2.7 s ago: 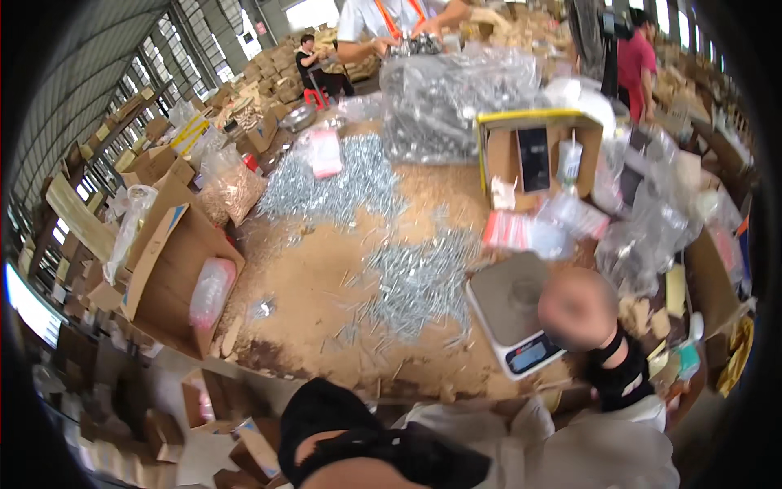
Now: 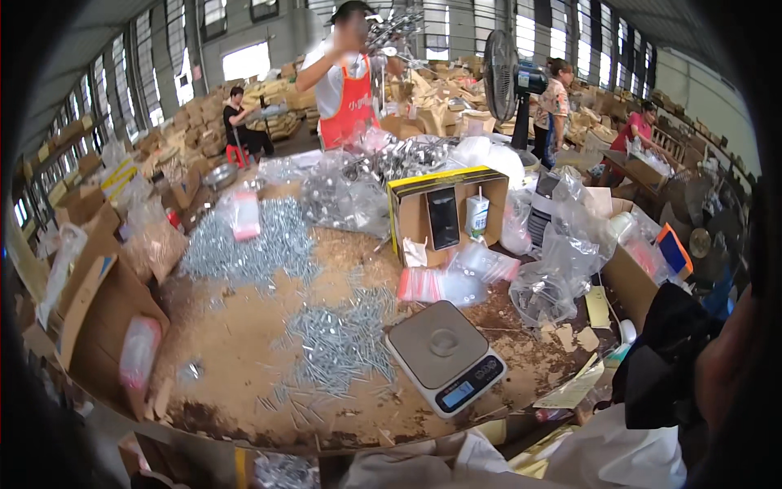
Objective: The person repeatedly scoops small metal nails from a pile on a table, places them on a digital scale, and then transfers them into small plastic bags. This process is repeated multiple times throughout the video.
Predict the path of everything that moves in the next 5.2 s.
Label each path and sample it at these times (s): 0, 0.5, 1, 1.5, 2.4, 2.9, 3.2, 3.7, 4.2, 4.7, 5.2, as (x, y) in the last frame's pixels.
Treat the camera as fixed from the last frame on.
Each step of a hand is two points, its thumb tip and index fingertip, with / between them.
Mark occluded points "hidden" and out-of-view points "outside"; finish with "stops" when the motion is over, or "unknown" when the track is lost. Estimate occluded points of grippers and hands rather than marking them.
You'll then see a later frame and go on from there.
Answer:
small bunch of silver nails: hidden hidden hidden hidden (313, 322) (412, 325) (440, 344) stops
right hand: (620, 246)/(604, 238) (679, 250)/(662, 232) (713, 337)/(694, 307) (458, 344)/(437, 303) (452, 365)/(430, 327) (446, 362)/(430, 298) (447, 366)/(432, 290) (460, 335)/(452, 269) (476, 393)/(471, 377) (379, 460)/(375, 451) (374, 475)/(374, 472)

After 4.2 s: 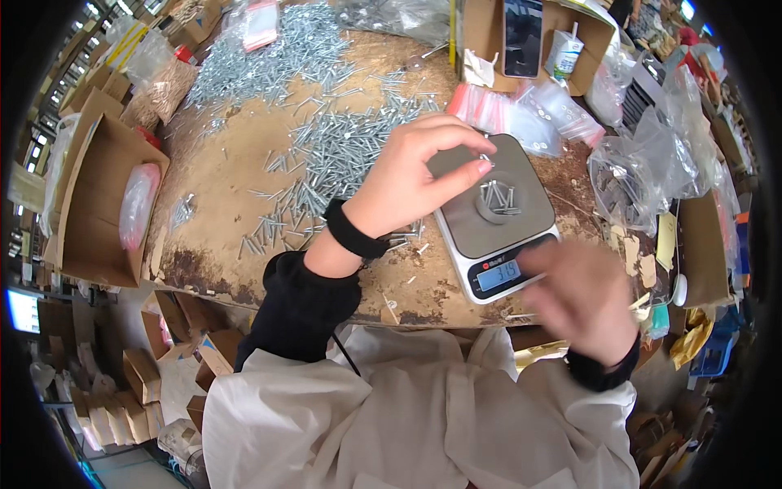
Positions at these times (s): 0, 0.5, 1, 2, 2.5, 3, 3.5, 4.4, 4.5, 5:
left hand: (480, 167)/(488, 150) (491, 206)/(502, 186) (436, 134)/(431, 139) (394, 165)/(395, 160) (389, 180)/(387, 170) (388, 169)/(389, 172) (502, 174)/(498, 162) (414, 106)/(402, 74) (418, 108)/(408, 75) (434, 120)/(432, 93)
right hand: (528, 292)/(531, 266) (382, 326)/(381, 313) (375, 340)/(375, 335) (532, 239)/(537, 227) (577, 148)/(575, 143) (558, 160)/(556, 157) (566, 155)/(565, 150) (608, 189)/(605, 181) (608, 189)/(606, 178) (587, 174)/(605, 146)

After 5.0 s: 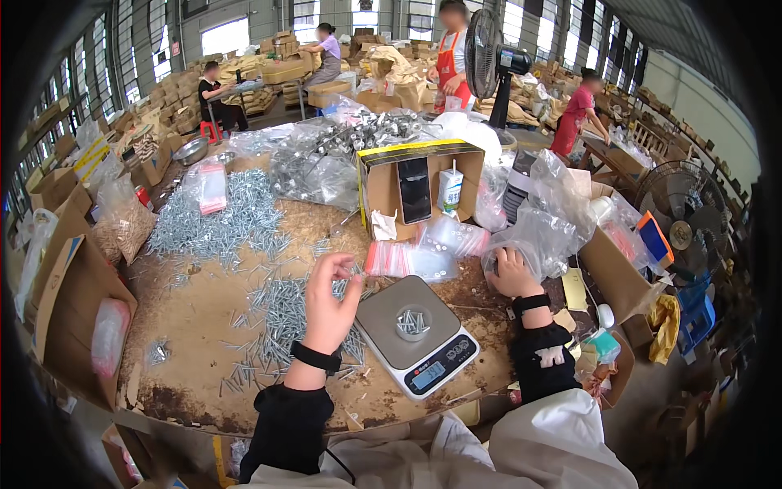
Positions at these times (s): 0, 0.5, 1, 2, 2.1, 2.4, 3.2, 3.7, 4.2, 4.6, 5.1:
few short metal pins: hidden hidden hidden hidden hidden hidden (474, 265) (441, 306) (413, 317) hidden hidden
left hand: (354, 279)/(349, 261) (350, 279)/(350, 275) (345, 281)/(345, 275) (356, 286)/(354, 284) (356, 286)/(354, 284) (360, 288)/(357, 286) (349, 286)/(348, 283) (357, 288)/(356, 287) stops
right hand: (488, 275)/(497, 247) (492, 273)/(490, 263) (484, 276)/(489, 266) (492, 278)/(490, 270) (493, 278)/(490, 270) (494, 276)/(492, 269) (477, 265)/(474, 258) (443, 306)/(437, 299) (422, 313)/(412, 309) (453, 276)/(437, 267) (454, 284)/(443, 273)

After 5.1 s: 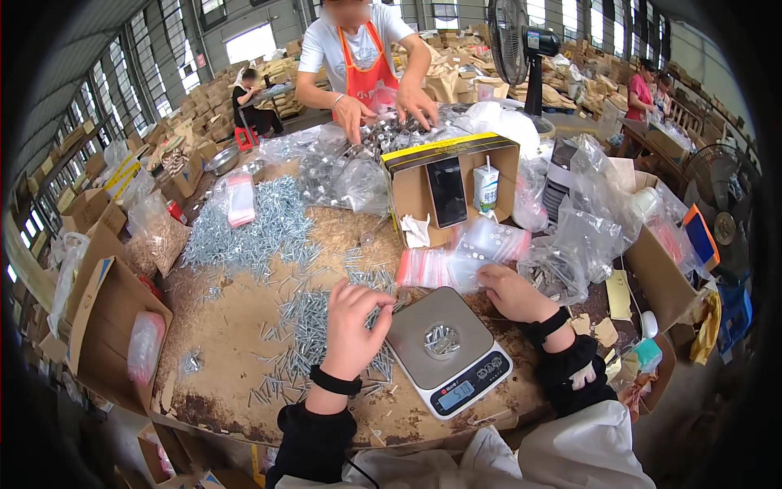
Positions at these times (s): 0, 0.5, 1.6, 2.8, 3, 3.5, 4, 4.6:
small clear plastic cup: (441, 341) (441, 341) (441, 341) (441, 341) (441, 341) (441, 341) (441, 341) (458, 317)
small bunch of silver nails: (440, 340) (440, 340) (440, 340) (440, 340) (440, 340) (440, 340) (440, 340) (459, 316)
small clear zip bag with red seal: (470, 276) (415, 302) (451, 365) (436, 353) (447, 355) (452, 358) (386, 331) (312, 307)
left hand: (388, 307)/(389, 303) (416, 325)/(405, 300) (457, 387)/(444, 382) (437, 344)/(433, 314) (449, 348)/(440, 319) (453, 348)/(442, 321) (403, 324)/(390, 307) (341, 297)/(321, 283)
right hand: (492, 291)/(481, 279) (475, 326)/(444, 296) (452, 391)/(460, 372) (460, 382)/(437, 374) (455, 379)/(439, 359) (451, 396)/(452, 376) (462, 353)/(450, 327) (467, 343)/(485, 322)

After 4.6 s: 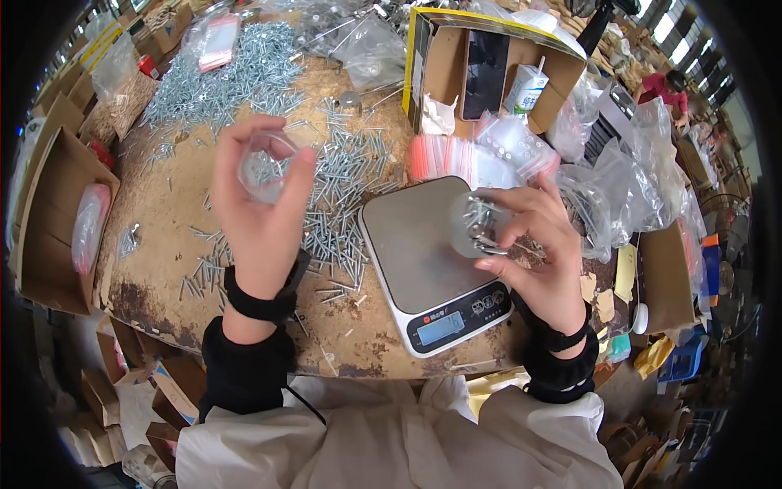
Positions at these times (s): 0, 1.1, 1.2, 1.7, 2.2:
small clear plastic cup: (478, 226) (442, 252) stops
small bunch of silver nails: (480, 225) (442, 249) stops
small clear zip bag with red seal: (269, 165) (313, 182) (325, 186) (376, 218) (415, 259)
left hand: (316, 155)/(290, 128) (344, 174)/(326, 143) (350, 180)/(339, 147) (393, 219)/(396, 182) (434, 259)/(442, 232)
right hand: (479, 265)/(512, 246) (456, 279)/(477, 260) (459, 274)/(479, 253) (518, 228)/(529, 234) (475, 265)/(482, 248)

